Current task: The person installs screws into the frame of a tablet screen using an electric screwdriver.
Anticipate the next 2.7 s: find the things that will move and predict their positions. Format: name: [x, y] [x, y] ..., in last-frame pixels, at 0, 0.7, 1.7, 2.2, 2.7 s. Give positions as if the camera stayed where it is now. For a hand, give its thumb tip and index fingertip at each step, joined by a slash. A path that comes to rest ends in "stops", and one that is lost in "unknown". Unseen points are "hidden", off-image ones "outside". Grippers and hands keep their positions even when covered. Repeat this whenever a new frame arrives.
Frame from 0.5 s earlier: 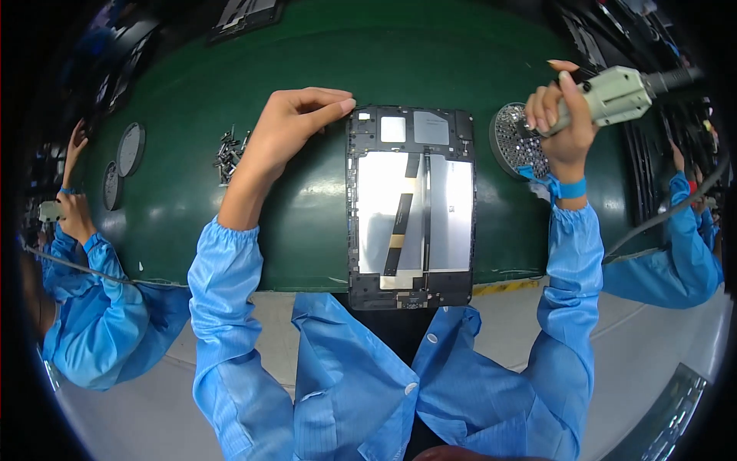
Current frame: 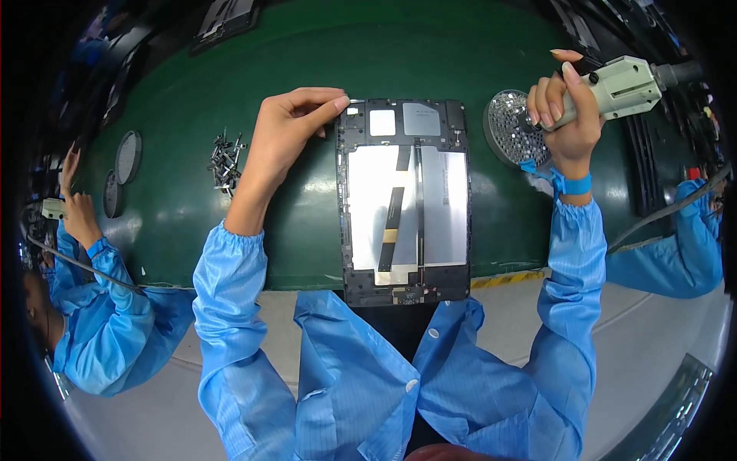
pale green electric screwdriver: [613, 91] [466, 36] [403, 78] [404, 68] [405, 67]
tablet screen with black frame: [405, 202] [440, 246] stops
left hand: [343, 102]/[346, 97] [364, 152]/[374, 149] [371, 154]/[381, 149] stops
right hand: [573, 72]/[548, 47] [391, 56]/[348, 65] [377, 68]/[329, 85] [347, 66]/[352, 104] [346, 67]/[359, 106]

